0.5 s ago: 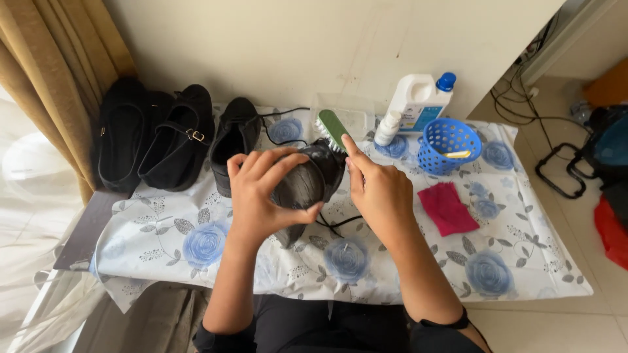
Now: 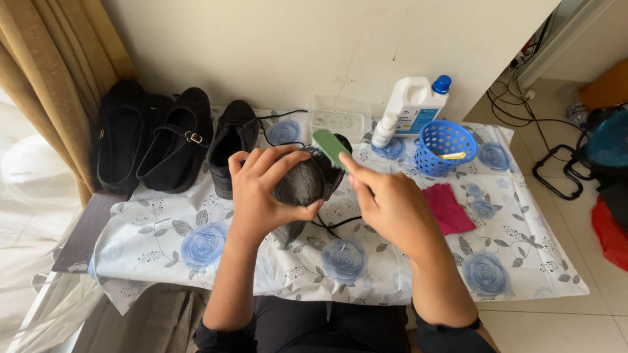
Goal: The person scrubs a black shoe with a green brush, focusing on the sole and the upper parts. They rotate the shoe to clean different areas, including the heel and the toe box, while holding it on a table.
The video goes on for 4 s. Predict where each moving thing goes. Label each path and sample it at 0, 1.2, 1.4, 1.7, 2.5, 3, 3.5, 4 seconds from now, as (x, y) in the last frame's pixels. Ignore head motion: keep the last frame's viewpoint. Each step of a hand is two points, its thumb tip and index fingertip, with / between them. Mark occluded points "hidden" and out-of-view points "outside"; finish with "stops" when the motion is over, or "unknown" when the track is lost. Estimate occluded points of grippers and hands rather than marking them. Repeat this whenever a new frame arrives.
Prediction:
black lace-up sneaker: (305, 182) (263, 166) (272, 163) (269, 163) (297, 175) (286, 163) (275, 153) (275, 150)
green scrub brush: (335, 152) (303, 163) (306, 118) (311, 130) (311, 128) (327, 123) (306, 166) (311, 161)
left hand: (326, 197)/(310, 156) (274, 165)/(241, 134) (289, 167)/(258, 135) (287, 171)/(254, 133) (309, 194)/(292, 147) (298, 171)/(272, 131) (278, 154)/(254, 124) (284, 153)/(255, 120)
right hand: (360, 182)/(340, 160) (307, 201)/(306, 176) (312, 152)/(314, 124) (315, 163)/(313, 136) (330, 133)/(317, 125) (334, 162)/(332, 134) (307, 207)/(311, 178) (309, 196)/(312, 170)

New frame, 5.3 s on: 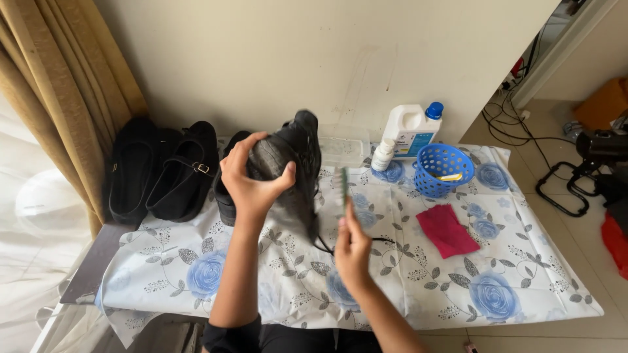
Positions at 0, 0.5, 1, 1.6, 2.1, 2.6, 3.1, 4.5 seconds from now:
black lace-up sneaker: (291, 165) (313, 196) (320, 220) (325, 228) (322, 211) (342, 210) stops
green scrub brush: (342, 191) (367, 195) (347, 141) (354, 153) (342, 188) (334, 231) (330, 233) (360, 213)
left hand: (294, 162)/(265, 136) (282, 197)/(261, 192) (283, 245)/(256, 205) (278, 218)/(262, 215) (289, 224)/(277, 231) (307, 231)/(300, 228) (311, 234)/(307, 234) (315, 234)/(309, 235)
right hand: (343, 224)/(346, 200) (369, 222)/(371, 202) (351, 148)/(352, 142) (359, 159)/(362, 154) (348, 212)/(346, 194) (334, 266)/(337, 241) (331, 266)/(335, 238) (358, 240)/(360, 217)

